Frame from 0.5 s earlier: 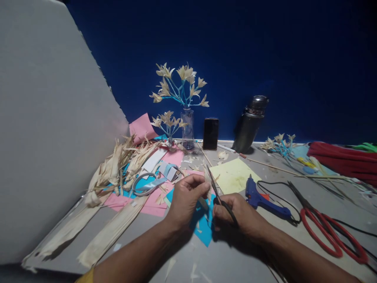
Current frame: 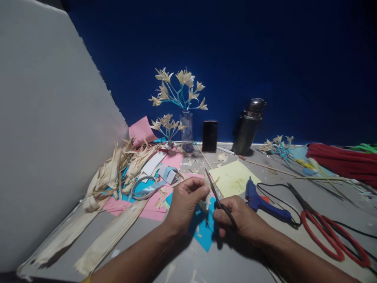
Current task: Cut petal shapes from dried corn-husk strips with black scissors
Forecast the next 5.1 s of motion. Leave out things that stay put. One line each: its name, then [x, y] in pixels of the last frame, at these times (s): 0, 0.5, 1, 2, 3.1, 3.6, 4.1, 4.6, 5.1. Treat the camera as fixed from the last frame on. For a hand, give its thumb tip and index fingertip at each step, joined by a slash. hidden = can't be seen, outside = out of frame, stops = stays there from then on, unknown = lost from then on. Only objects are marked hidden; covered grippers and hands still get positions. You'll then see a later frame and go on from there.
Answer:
black scissors: [218, 201] [218, 202] [220, 201] [238, 183] [225, 192] [243, 180] [223, 194] [215, 207] [215, 207]
small corn-husk petal piece: [207, 189] [206, 190] [202, 191] [217, 194] [213, 186] [217, 191] [204, 183] [202, 186] [200, 186]
left hand: [210, 188]/[206, 189] [210, 189]/[205, 189] [207, 189]/[203, 190] [214, 196]/[208, 196] [209, 193]/[204, 195] [204, 183]/[199, 185] [206, 185]/[201, 187] [203, 183]/[198, 188] [205, 185]/[198, 188]
right hand: [210, 216]/[221, 233] [212, 219]/[223, 235] [215, 218]/[228, 232] [222, 194]/[226, 192] [212, 207]/[219, 207] [224, 192]/[228, 190] [213, 204]/[216, 214] [205, 222]/[221, 229] [208, 221]/[223, 237]

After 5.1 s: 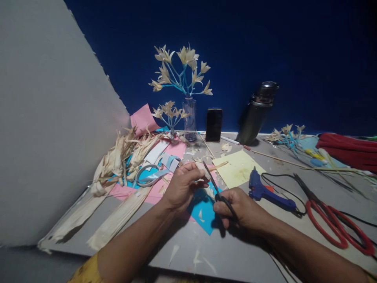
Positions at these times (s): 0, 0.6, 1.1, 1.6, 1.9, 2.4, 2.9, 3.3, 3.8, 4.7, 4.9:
black scissors: [218, 195] [244, 170] [241, 170] [218, 191] [217, 191] [218, 192] [238, 171] [220, 191] [219, 192] [240, 172] [240, 172]
small corn-husk petal piece: [203, 174] [220, 184] [222, 189] [209, 176] [208, 177] [208, 175] [216, 186] [211, 180] [210, 179] [222, 190] [222, 189]
left hand: [208, 173]/[201, 176] [220, 188]/[214, 187] [223, 193]/[217, 193] [211, 175]/[206, 178] [210, 175]/[206, 179] [211, 175]/[207, 178] [218, 182]/[213, 186] [214, 178]/[209, 181] [213, 177]/[208, 180] [224, 194]/[222, 195] [225, 193]/[220, 193]
right hand: [211, 207]/[225, 223] [224, 185]/[228, 181] [224, 186]/[226, 182] [210, 199]/[216, 217] [208, 203]/[216, 219] [207, 203]/[221, 221] [220, 186]/[225, 183] [210, 200]/[220, 213] [209, 202]/[220, 215] [222, 187]/[227, 183] [224, 186]/[227, 184]

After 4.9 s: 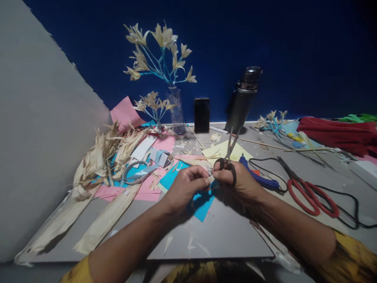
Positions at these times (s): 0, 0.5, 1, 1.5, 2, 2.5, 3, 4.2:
black scissors: [227, 160] [228, 160] [232, 159] [232, 158] [234, 154] [236, 153] [231, 160] [222, 162]
small corn-husk petal piece: [210, 178] [210, 180] [209, 181] [209, 181] [211, 175] [211, 170] [211, 170] [205, 171]
left hand: [213, 182]/[208, 183] [216, 184]/[209, 183] [212, 194]/[207, 184] [212, 191]/[207, 188] [205, 184]/[204, 180] [205, 179]/[201, 180] [213, 174]/[208, 172] [204, 172]/[199, 178]
right hand: [212, 175]/[215, 173] [211, 178]/[216, 173] [215, 179]/[220, 176] [215, 179]/[220, 176] [217, 174]/[222, 171] [218, 170]/[221, 166] [211, 174]/[216, 171] [206, 175]/[213, 171]

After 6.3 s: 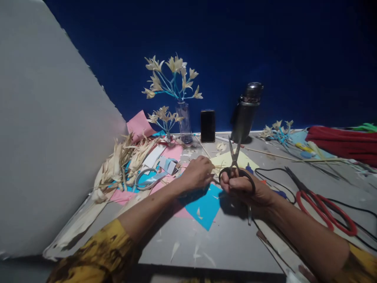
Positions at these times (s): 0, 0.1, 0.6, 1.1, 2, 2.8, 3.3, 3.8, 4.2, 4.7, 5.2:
black scissors: [234, 164] [242, 158] [237, 163] [242, 158] [236, 165] [243, 161] [219, 182] [218, 187] [217, 190] [215, 195] [225, 170]
long corn-husk strip: [206, 167] [205, 167] [207, 198] [215, 175] [207, 179] [207, 164] [197, 177] [193, 176] [201, 176] [197, 181] [197, 173]
left hand: [211, 178]/[214, 175] [211, 171]/[211, 176] [229, 194]/[227, 211] [215, 187]/[209, 186] [196, 183]/[191, 182] [186, 160]/[190, 162] [199, 170]/[199, 176] [197, 172]/[193, 177] [200, 182]/[196, 184] [202, 177]/[199, 181] [199, 176]/[194, 178]
right hand: [229, 185]/[227, 186] [237, 176]/[232, 176] [223, 177]/[226, 173] [227, 167]/[231, 166] [221, 179]/[226, 179] [225, 169]/[229, 170] [212, 196]/[215, 191] unknown

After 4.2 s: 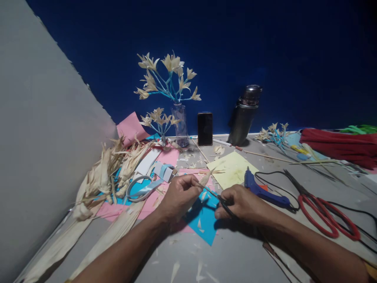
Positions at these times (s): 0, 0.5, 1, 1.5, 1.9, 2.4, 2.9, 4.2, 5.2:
black scissors: [220, 199] [217, 204] [228, 177] [229, 176] [230, 180] [233, 181] [226, 180] [235, 175] [230, 178]
long corn-husk strip: [202, 184] [198, 191] [198, 181] [213, 191] [211, 191] [214, 201] [211, 196] [212, 191] [209, 193]
left hand: [201, 192]/[197, 193] [204, 186]/[200, 190] [201, 185]/[195, 187] [209, 195]/[213, 193] [208, 185]/[208, 193] [210, 194]/[206, 200] [209, 194]/[207, 195] [208, 185]/[206, 194] [209, 193]/[205, 197]
right hand: [216, 216]/[225, 217] [215, 220]/[228, 220] [215, 192]/[217, 188] [217, 192]/[218, 189] [215, 200]/[221, 194] [218, 208]/[224, 199] [218, 196]/[218, 200] [219, 191]/[224, 188] [216, 193]/[219, 191]

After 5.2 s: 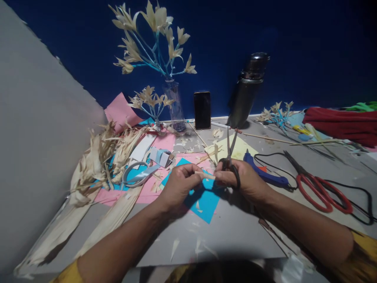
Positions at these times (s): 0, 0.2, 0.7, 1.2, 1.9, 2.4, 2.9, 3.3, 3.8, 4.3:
black scissors: [229, 160] [227, 163] [230, 162] [230, 162] [228, 163] [226, 166] [228, 164] [229, 161] [222, 166] [213, 183]
long corn-husk strip: [206, 176] [207, 179] [209, 183] [209, 182] [214, 186] [214, 186] [215, 187] [209, 179] [194, 167] [189, 160]
left hand: [206, 177]/[202, 180] [210, 182]/[203, 185] [201, 172]/[204, 176] [202, 176]/[199, 180] [210, 177]/[208, 185] [218, 188]/[209, 191] [213, 181]/[209, 188] [211, 178]/[209, 183] [193, 163]/[187, 169] [191, 161]/[185, 164]
right hand: [214, 176]/[217, 174] [212, 183]/[217, 177] [216, 186]/[222, 178] [216, 185]/[222, 177] [215, 188]/[220, 180] [214, 192]/[219, 182] [215, 190]/[220, 181] [214, 183]/[220, 177] [213, 181]/[217, 183] [208, 204]/[219, 202]

